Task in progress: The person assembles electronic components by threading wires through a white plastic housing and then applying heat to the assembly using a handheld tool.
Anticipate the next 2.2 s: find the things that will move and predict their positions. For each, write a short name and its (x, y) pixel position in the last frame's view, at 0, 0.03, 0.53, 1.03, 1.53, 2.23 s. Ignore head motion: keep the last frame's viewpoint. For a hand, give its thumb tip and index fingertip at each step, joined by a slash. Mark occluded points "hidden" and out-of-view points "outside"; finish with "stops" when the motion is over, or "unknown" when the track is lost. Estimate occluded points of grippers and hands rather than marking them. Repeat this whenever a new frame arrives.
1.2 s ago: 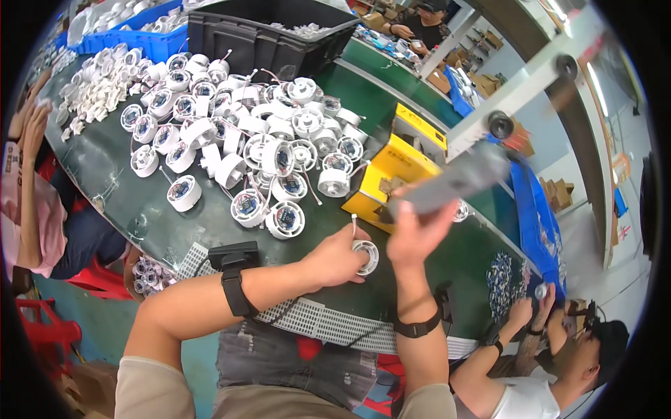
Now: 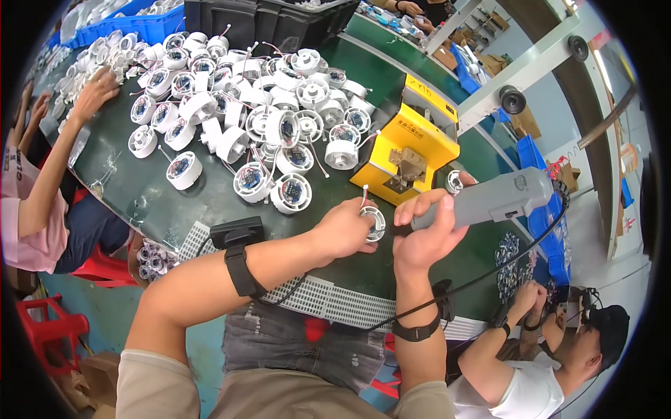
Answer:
grey handheld electric tool: (484, 201) (485, 203) (470, 198) (411, 139) stops
white round plastic housing with wires: (456, 182) (456, 182) (456, 182) (455, 177) (392, 265) (382, 252)
left hand: (374, 218)/(376, 214) (373, 217)/(375, 214) (376, 216)/(379, 215) (297, 122)/(269, 73) (399, 252)/(399, 254) (392, 230)/(400, 235)
right hand: (451, 195)/(462, 170) (450, 195)/(461, 170) (424, 197)/(438, 177) (450, 183)/(467, 170) (389, 285)/(412, 246) (398, 271)/(394, 280)

